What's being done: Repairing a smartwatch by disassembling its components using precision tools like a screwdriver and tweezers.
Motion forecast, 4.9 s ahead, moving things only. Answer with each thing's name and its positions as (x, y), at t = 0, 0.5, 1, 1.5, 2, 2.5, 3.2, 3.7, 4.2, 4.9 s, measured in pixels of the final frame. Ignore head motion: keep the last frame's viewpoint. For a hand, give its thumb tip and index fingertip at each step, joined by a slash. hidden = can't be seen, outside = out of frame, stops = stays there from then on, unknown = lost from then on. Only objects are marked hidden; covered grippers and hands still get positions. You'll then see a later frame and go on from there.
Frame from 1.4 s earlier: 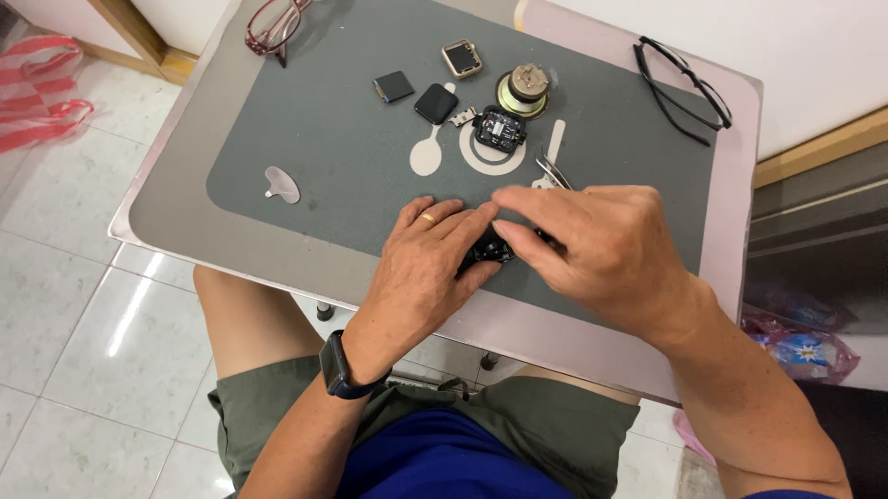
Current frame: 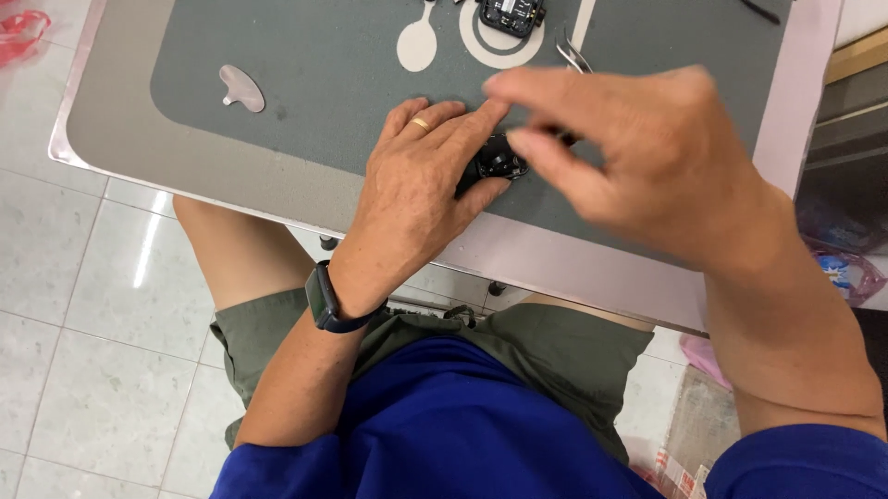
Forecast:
black precision screwdriver: (562, 137) (544, 142) (558, 140) (568, 132) (561, 133) (565, 133) (562, 137) (576, 122) (562, 138) (585, 116)
left hand: (500, 180)/(496, 103) (498, 180)/(499, 125) (503, 183)/(499, 106) (500, 182)/(501, 108) (501, 181)/(501, 107) (502, 183)/(501, 111) stops
right hand: (527, 120)/(502, 92) (544, 148)/(483, 109) (539, 117)/(492, 94) (549, 111)/(527, 64) (534, 131)/(501, 66) (555, 129)/(495, 79) (558, 143)/(494, 78) (546, 120)/(510, 57) (528, 163)/(497, 81) (567, 114)/(537, 41)

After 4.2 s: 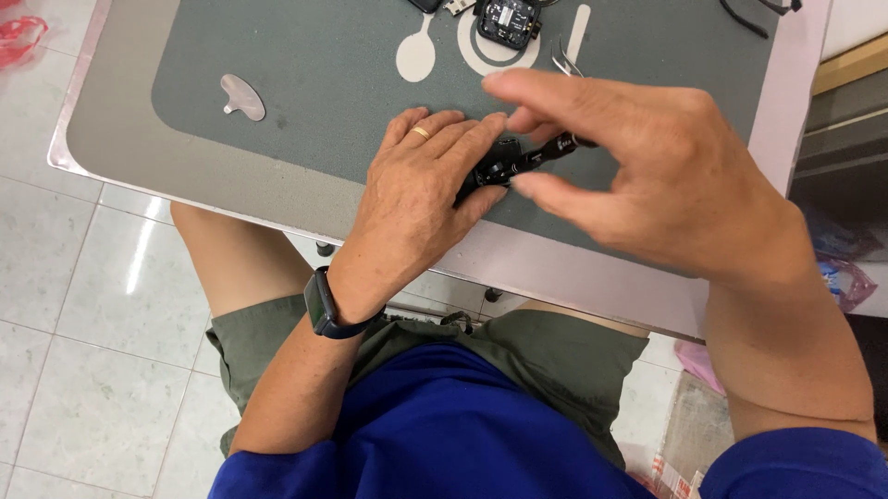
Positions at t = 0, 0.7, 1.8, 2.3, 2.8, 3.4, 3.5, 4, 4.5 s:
black precision screwdriver: (558, 147) (580, 126) outside outside outside (594, 129) (581, 138) (566, 141) (563, 144)
left hand: (499, 187)/(500, 120) (508, 191)/(498, 126) (518, 9)/(514, 10) outside outside (495, 197)/(486, 126) (492, 193)/(486, 132) (499, 188)/(483, 134) (499, 188)/(485, 132)
right hand: (525, 171)/(495, 92) (563, 124)/(534, 54) outside outside outside (551, 104)/(567, 52) (541, 112)/(545, 73) (524, 117)/(528, 80) (522, 121)/(525, 87)

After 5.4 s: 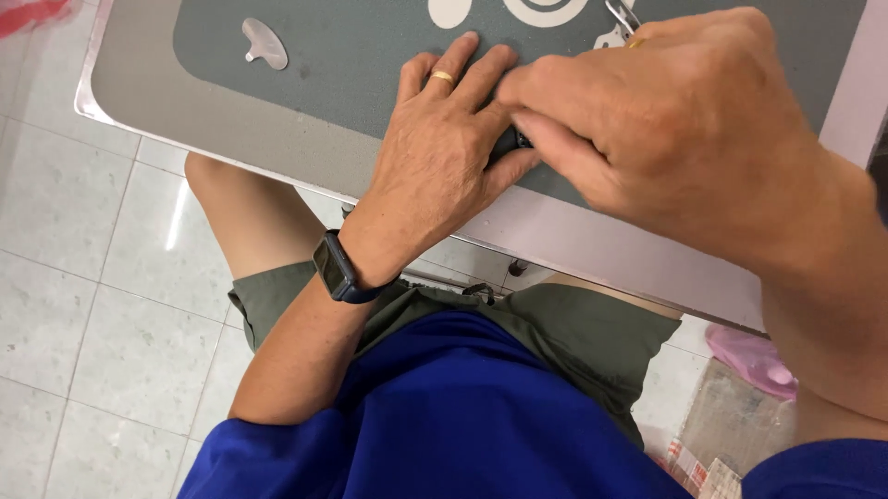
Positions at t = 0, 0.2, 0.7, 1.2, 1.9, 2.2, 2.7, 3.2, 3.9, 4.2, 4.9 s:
black precision screwdriver: (579, 118) (572, 121) (570, 119) (568, 118) (585, 108) (569, 124) (588, 111) (559, 131) (563, 127) (572, 122) (577, 122)
left hand: (549, 142)/(522, 89) (543, 137)/(529, 95) (540, 143)/(521, 115) (543, 145)/(531, 94) (539, 140)/(518, 106) (538, 138)/(520, 101) (541, 150)/(519, 108) (538, 145)/(526, 99) (537, 145)/(529, 93) (539, 149)/(525, 98) (537, 154)/(524, 99)
right hand: (536, 80)/(568, 132) (536, 82)/(540, 101) (553, 107)/(493, 88) (545, 84)/(506, 63) (545, 80)/(532, 37) (548, 99)/(506, 78) (546, 79)/(536, 46) (579, 125)/(501, 85) (584, 125)/(499, 78) (576, 108)/(512, 71) (586, 119)/(528, 44)

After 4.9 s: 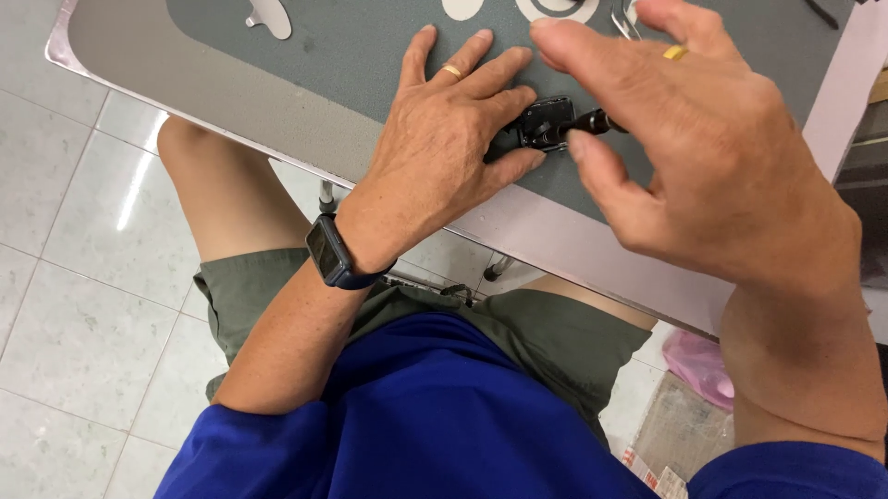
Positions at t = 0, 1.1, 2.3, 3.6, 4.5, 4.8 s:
black precision screwdriver: (588, 123) (586, 116) (609, 108) (583, 124) (597, 116) (593, 119)
left hand: (536, 156)/(528, 101) (537, 159)/(527, 102) (538, 155)/(528, 104) (546, 164)/(553, 83) (546, 164)/(527, 113) (546, 165)/(529, 112)
right hand: (594, 123)/(552, 41) (590, 113)/(539, 38) (579, 75)/(560, 39) (582, 120)/(540, 50) (556, 103)/(547, 51) (545, 95)/(548, 53)

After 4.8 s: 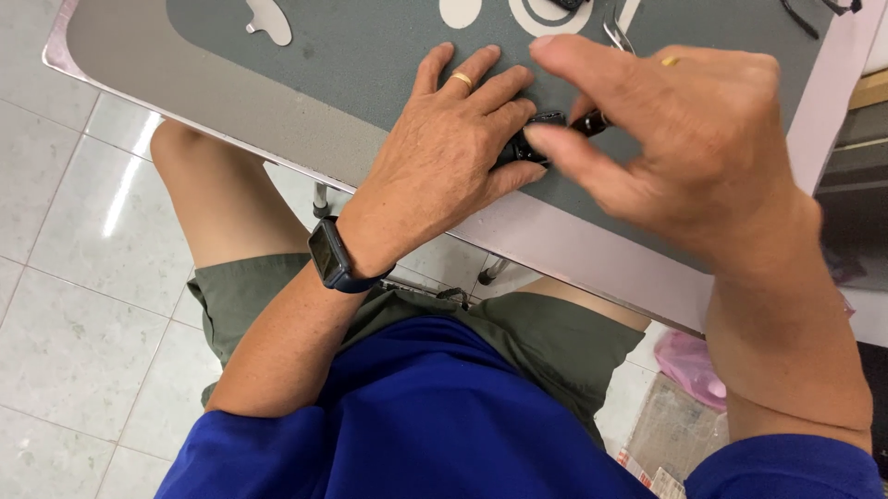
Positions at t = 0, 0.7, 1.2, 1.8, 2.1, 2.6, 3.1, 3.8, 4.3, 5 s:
black precision screwdriver: (588, 123) (581, 132) (584, 130) (590, 114) (571, 125) (601, 100) (598, 115) (581, 133) (612, 115) (624, 116)
left hand: (542, 168)/(525, 117) (539, 168)/(524, 119) (539, 168)/(525, 121) (539, 169)/(532, 106) (534, 156)/(547, 105) (543, 160)/(573, 74) (551, 162)/(530, 114) (548, 157)/(547, 99) (549, 167)/(530, 116) (547, 165)/(530, 116)
right hand: (542, 100)/(545, 60) (547, 99)/(546, 87) (558, 94)/(525, 91) (556, 97)/(539, 40) (513, 113)/(527, 11) (549, 100)/(552, 28) (593, 120)/(554, 32) (584, 136)/(529, 68) (559, 95)/(566, 46) (578, 93)/(582, 46)

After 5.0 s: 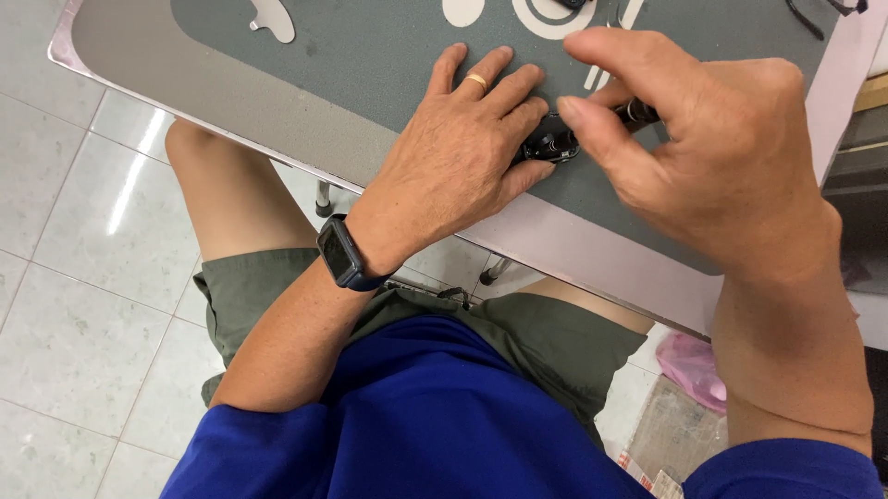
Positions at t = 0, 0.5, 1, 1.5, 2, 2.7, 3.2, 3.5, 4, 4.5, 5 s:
black precision screwdriver: (624, 116) (582, 137) (619, 114) (611, 114) (601, 128) (590, 138) (603, 141) (599, 131) (610, 121) (594, 134) (604, 126)
left hand: (548, 165)/(531, 116) (550, 161)/(547, 105) (551, 167)/(532, 115) (550, 172)/(524, 124) (546, 172)/(529, 122) (547, 170)/(546, 99) (547, 170)/(540, 106) (549, 168)/(527, 129) (548, 172)/(535, 119) (549, 169)/(543, 115) (544, 175)/(536, 117)
right hand: (579, 93)/(583, 46) (587, 138)/(529, 78) (586, 107)/(574, 11) (596, 103)/(559, 35) (588, 112)/(550, 70) (570, 120)/(530, 92) (588, 92)/(551, 109) (575, 108)/(542, 73) (580, 92)/(564, 63) (581, 119)/(546, 83) (604, 115)/(555, 73)

